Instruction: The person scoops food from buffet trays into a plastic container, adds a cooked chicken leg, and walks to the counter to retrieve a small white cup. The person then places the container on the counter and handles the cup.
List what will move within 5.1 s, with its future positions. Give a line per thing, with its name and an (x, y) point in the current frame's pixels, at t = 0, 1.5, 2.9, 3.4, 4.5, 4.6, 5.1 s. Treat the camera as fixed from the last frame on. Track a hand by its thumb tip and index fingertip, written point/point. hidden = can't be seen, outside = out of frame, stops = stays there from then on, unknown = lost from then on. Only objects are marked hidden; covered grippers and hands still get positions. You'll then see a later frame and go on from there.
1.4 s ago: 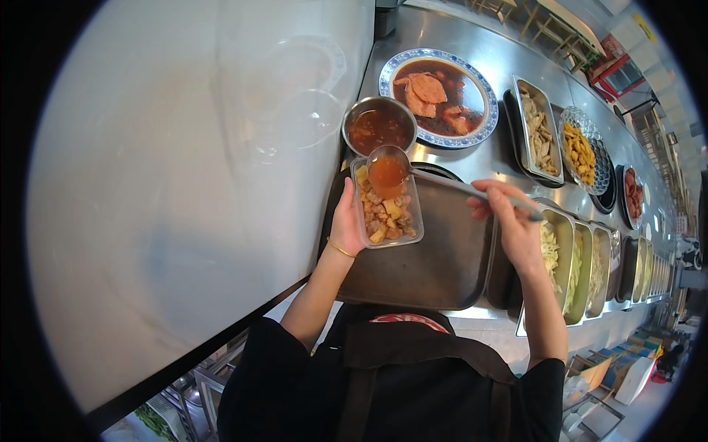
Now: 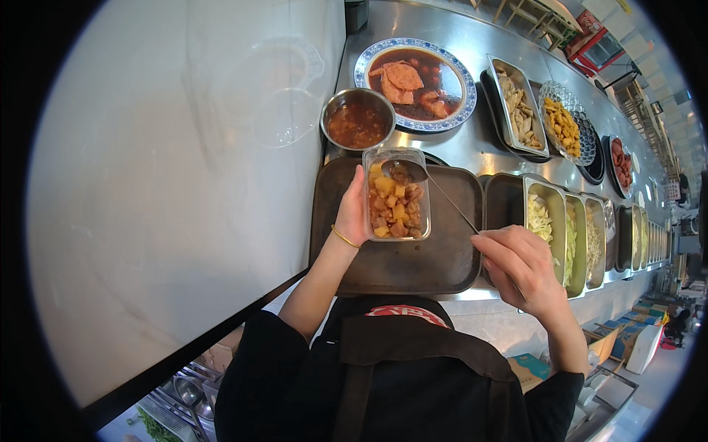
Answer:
metal ladle with gray handle: (445, 199) (435, 203) (409, 130) (426, 170) hidden hidden hidden
clear container of meat and potatoes: (396, 196) (391, 193) (367, 198) (375, 202) (490, 272) (512, 293) (549, 360)
left hand: (361, 165)/(401, 167) (351, 165)/(392, 163) (330, 178)/(369, 173) (336, 179)/(375, 173) (498, 235)/(512, 253) (527, 260)/(534, 278) (563, 338)/(559, 355)
right hand: (489, 260)/(483, 241) (479, 283)/(469, 257) (450, 123)/(437, 126) (475, 177)/(459, 174) (446, 365)/(444, 353) (441, 376)/(434, 361) (462, 395)/(456, 387)

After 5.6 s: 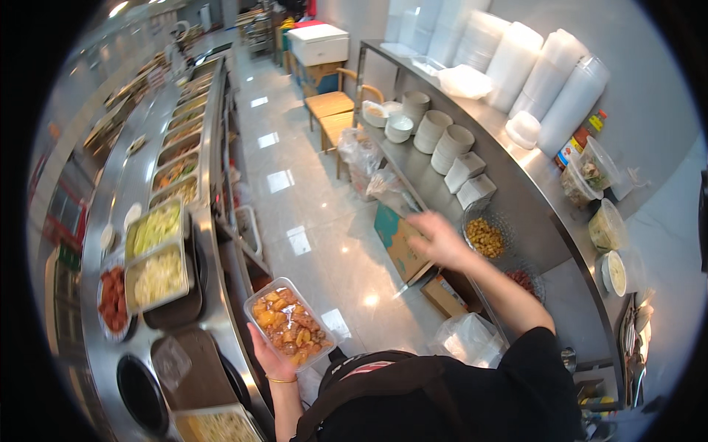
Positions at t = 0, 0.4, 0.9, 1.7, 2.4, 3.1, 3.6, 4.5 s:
clear container of meat and potatoes: (290, 324) (299, 229) (321, 170) (293, 138) (313, 129) (303, 131) (310, 114) (296, 101)
stack of translucent plastic lids: (465, 81) (465, 81) (463, 83) (415, 34) (467, 85) (460, 75) stops
clear rectangular plastic lid: hidden (400, 51) (400, 51) (400, 51) (400, 51) (400, 51) (399, 51) (313, 84)
left hand: (249, 322)/(272, 301) (263, 220)/(290, 208) (292, 158)/(317, 155) (271, 126)/(294, 125) (294, 117)/(318, 120) (282, 123)/(304, 122) (290, 109)/(311, 105) (284, 92)/(303, 92)
right hand: (412, 241)/(409, 220) (472, 106)/(478, 83) (473, 105)/(469, 81) (429, 47)/(427, 34) (467, 103)/(480, 80) (428, 68)/(429, 67) (419, 57)/(419, 53) (323, 68)/(319, 76)

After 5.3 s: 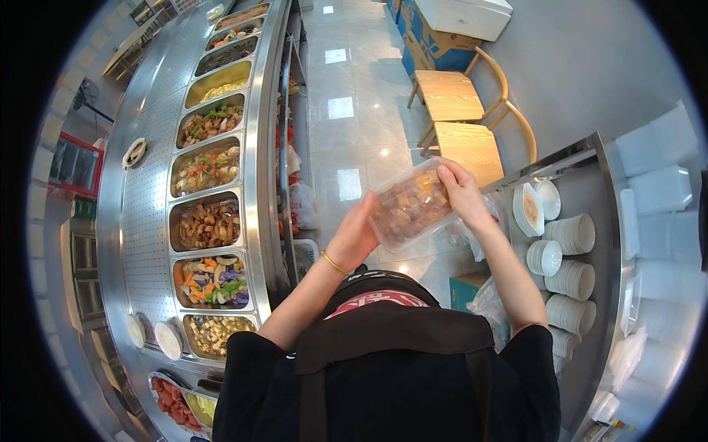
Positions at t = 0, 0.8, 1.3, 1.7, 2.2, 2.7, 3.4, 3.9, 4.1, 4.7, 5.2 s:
clear container of meat and potatoes: (412, 206) (358, 99) (218, 85) (181, 108) (170, 116) (164, 111) stops
clear rectangular plastic lid: (412, 202) (360, 102) (221, 89) (183, 111) (171, 118) (164, 111) stops
left hand: (369, 192)/(395, 194) (324, 99)/(338, 114) (199, 113)/(211, 114) (175, 136)/(183, 139) (177, 122)/(157, 138) (184, 133)/(157, 139) (187, 130)/(160, 139) (186, 130)/(162, 139) (192, 122)/(171, 137) (274, 158)/(270, 184) (372, 256)/(370, 275)
right hand: (439, 167)/(431, 161) (380, 74)/(374, 88) (234, 67)/(238, 78) (189, 91)/(198, 98) (178, 109)/(186, 110) (172, 111)/(177, 111) (168, 124)/(162, 120) (170, 126)/(163, 122) (172, 124)/(166, 118) (168, 120)/(156, 119) (311, 258)/(307, 272)

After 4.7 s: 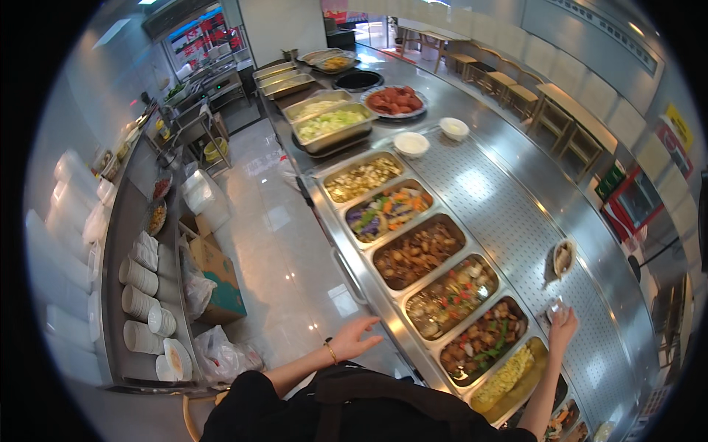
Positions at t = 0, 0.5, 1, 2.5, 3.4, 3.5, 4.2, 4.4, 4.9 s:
left hand: (381, 342)/(379, 320) (268, 291)/(267, 277) (226, 243)/(226, 241) (117, 264)/(123, 258) (118, 273)/(124, 266) (119, 275)/(125, 268) (167, 234)/(175, 231) (200, 223)/(210, 222) (311, 249)/(323, 256)
right hand: (556, 315)/(571, 306) (314, 274)/(315, 263) (303, 243)/(304, 241) (133, 225)/(130, 225) (109, 261)/(100, 262) (110, 262)/(101, 262) (144, 233)/(147, 229) (167, 220)/(170, 216) (291, 271)/(298, 266)

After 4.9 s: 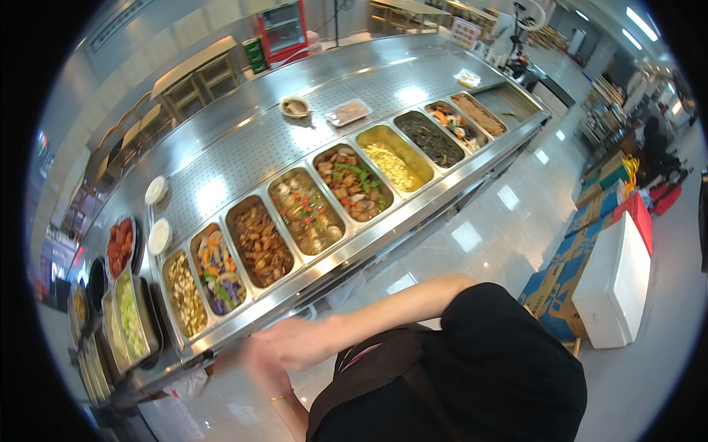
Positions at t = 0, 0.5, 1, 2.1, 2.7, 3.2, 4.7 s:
clear container of scrambled eggs: (468, 80) (468, 80) (468, 80) (389, 128) (309, 201) (298, 224) (242, 439)
clear rectangular plastic lid: (468, 77) (468, 77) (468, 77) (391, 118) (308, 191) (284, 206) (257, 165)
left hand: (251, 350)/(259, 338) (276, 231)/(292, 229) (354, 153)/(365, 156) (366, 116)/(377, 115) (275, 219)/(290, 185) (263, 251)/(274, 207) outside/(224, 429)
right hand: (275, 367)/(268, 361) (454, 175)/(449, 176) (481, 101)/(480, 104) (424, 111)/(426, 112) (355, 217)/(335, 205) (307, 193)/(304, 189) (262, 175)/(262, 173)

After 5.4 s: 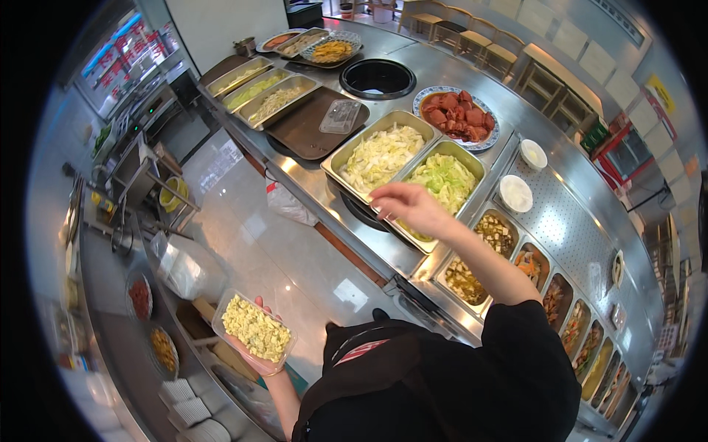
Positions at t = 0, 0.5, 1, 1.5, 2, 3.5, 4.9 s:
clear container of scrambled eggs: (256, 329) (254, 249) (266, 255) (490, 325) (540, 280) (598, 386) outside
left hand: (227, 330)/(240, 300) (222, 241)/(252, 224) (242, 229)/(281, 221) (476, 296)/(507, 302) (544, 251)/(547, 267) (607, 363)/(606, 379) outside
right hand: (383, 205)/(373, 199) (376, 255)/(371, 254) (355, 324)/(353, 316) (496, 400)/(493, 392) (504, 419)/(502, 413) outside outside

